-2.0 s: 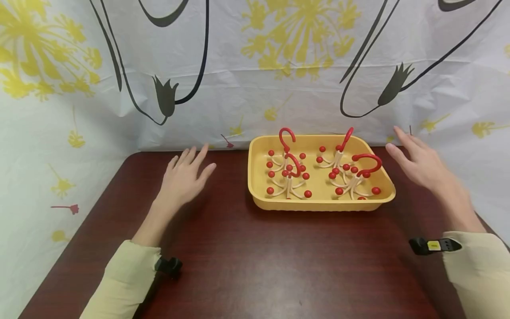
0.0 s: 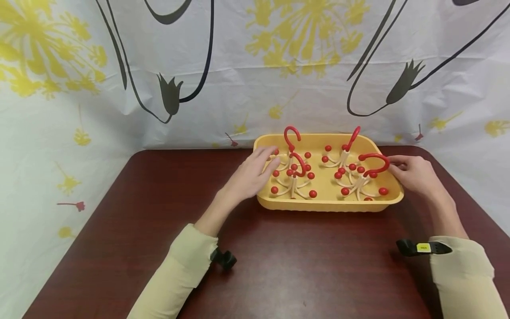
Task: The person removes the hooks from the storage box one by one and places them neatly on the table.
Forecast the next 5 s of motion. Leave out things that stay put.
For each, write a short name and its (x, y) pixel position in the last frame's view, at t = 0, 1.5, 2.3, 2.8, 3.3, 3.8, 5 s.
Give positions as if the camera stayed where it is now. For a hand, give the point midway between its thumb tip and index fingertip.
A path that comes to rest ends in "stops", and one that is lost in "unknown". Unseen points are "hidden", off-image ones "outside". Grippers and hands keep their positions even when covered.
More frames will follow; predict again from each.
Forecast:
cream multi-prong hanger with red hook: (293, 180) (294, 179) (290, 167) (273, 159) (253, 153) (234, 148) (227, 152)
left hand: (284, 154) (301, 161) (292, 145) (272, 136) (250, 130) (230, 127) (224, 133)

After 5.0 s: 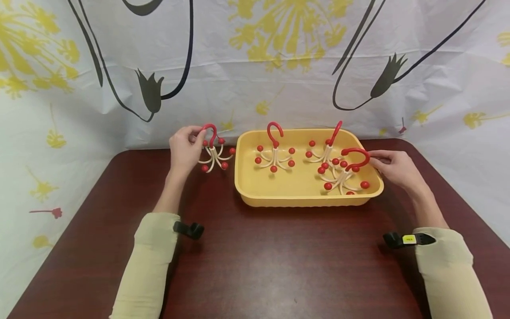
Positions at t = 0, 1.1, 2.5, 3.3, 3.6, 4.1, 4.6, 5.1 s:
left hand: (209, 130) (208, 130) (262, 134) (284, 134) (287, 135) (285, 134) (280, 134) (280, 138)

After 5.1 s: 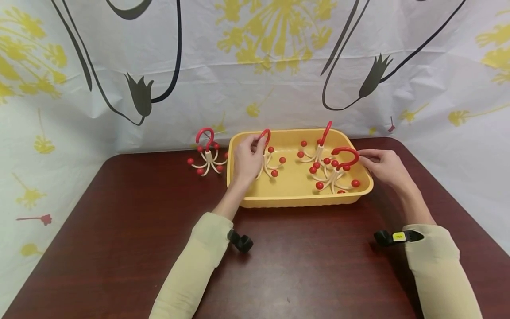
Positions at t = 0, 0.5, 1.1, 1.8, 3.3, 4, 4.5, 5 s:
cream multi-prong hanger with red hook: (264, 156) (260, 157) (246, 150) (222, 146) (164, 137) (156, 148) (158, 155) (166, 157)
left hand: (271, 138) (264, 136) (248, 126) (221, 119) (155, 105) (150, 120) (154, 131) (162, 136)

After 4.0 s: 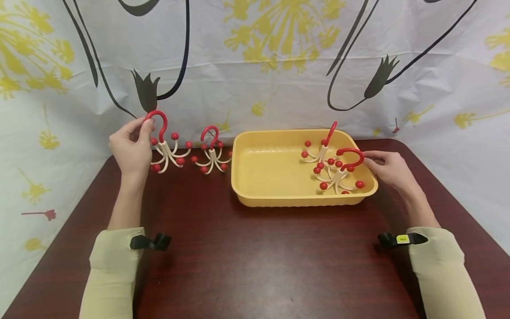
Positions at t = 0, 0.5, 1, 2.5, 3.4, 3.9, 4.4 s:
cream multi-prong hanger with red hook: (163, 145) (164, 152) (172, 154) (179, 153) stops
left hand: (156, 118) (159, 129) (167, 133) (168, 129) (212, 129) (243, 133) (272, 140)

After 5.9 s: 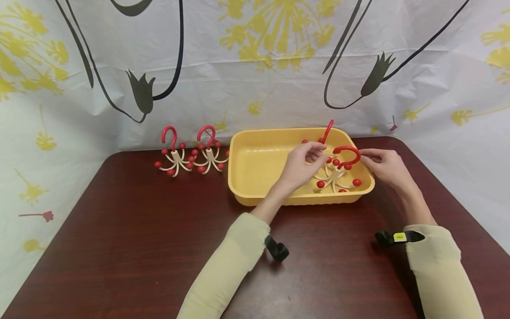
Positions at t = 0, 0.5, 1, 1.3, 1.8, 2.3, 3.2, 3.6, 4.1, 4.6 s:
cream multi-prong hanger with red hook: (337, 171) (337, 171) (337, 172) (336, 174) (333, 173) (331, 164) (298, 158) (277, 157) (246, 158) (213, 162)
left hand: (332, 153) (341, 151) (343, 154) (346, 156) (345, 155) (338, 144) (306, 133) (282, 131) (245, 132) (208, 135)

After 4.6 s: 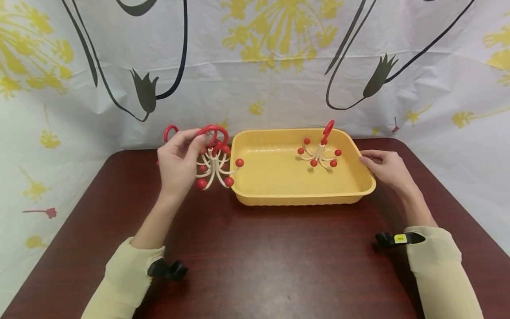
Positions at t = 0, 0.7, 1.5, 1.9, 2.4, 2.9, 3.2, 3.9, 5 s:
cream multi-prong hanger with red hook: (214, 161) (183, 168) (165, 180) stops
left hand: (210, 135) (173, 143) (155, 159) (156, 162) (152, 161) (138, 151) (138, 144) (172, 136) (249, 141)

